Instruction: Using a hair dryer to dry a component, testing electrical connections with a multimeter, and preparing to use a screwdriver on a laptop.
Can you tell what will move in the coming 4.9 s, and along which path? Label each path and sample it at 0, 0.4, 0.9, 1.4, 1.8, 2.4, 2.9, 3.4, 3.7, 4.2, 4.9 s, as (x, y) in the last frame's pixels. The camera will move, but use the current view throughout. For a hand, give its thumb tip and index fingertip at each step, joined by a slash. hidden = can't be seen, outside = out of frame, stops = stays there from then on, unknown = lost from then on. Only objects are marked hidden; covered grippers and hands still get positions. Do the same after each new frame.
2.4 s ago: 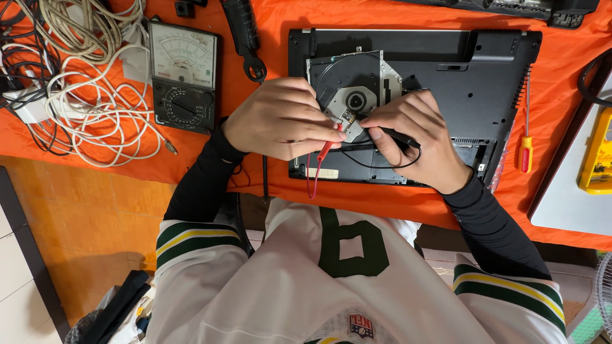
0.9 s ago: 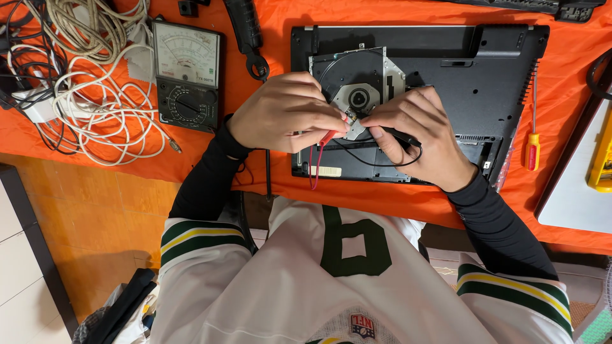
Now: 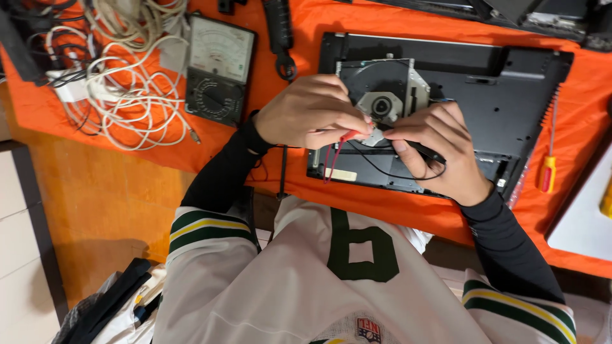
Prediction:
red multimeter probe: (350, 136) (344, 124) (352, 132) (354, 134) (357, 138) (365, 145) (368, 141) (369, 141) (368, 138) (376, 123) (375, 128)
black multimeter probe: (417, 146) (417, 147) (424, 140) (424, 139) (424, 143) (426, 151) stops
left hand: (357, 138)/(368, 133) (361, 132)/(362, 121) (366, 141)/(361, 128) (365, 144)/(363, 131) (365, 146)/(363, 133) (377, 152)/(372, 142) (378, 148)/(371, 140) (376, 147)/(370, 139) (374, 145)/(371, 136) (380, 139)/(374, 130) (377, 140)/(395, 131)
right hand: (392, 139)/(393, 136) (396, 141)/(396, 137) (397, 134)/(399, 129) (398, 132)/(399, 127) (398, 134)/(399, 130) (406, 148)/(404, 141) (404, 152)/(401, 146) (399, 150)/(399, 143) (397, 148)/(398, 141) (402, 146)/(402, 139) (401, 151)/(400, 144)

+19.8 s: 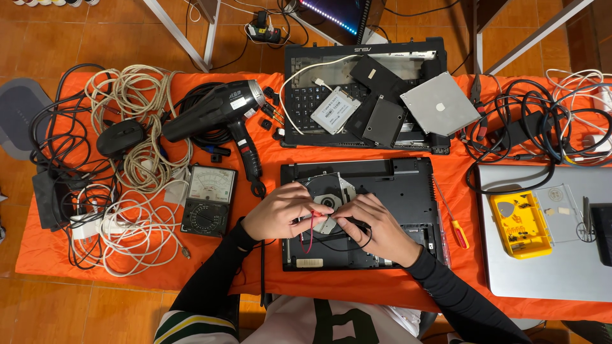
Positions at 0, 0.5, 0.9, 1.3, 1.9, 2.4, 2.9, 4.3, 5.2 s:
left hand: (321, 221)/(329, 210) (321, 220)/(329, 210) (321, 220)/(329, 211) (322, 221)/(329, 210) (321, 221)/(329, 211) (320, 221)/(330, 211) (321, 222)/(330, 211) (318, 225)/(328, 217) (316, 230)/(320, 225)

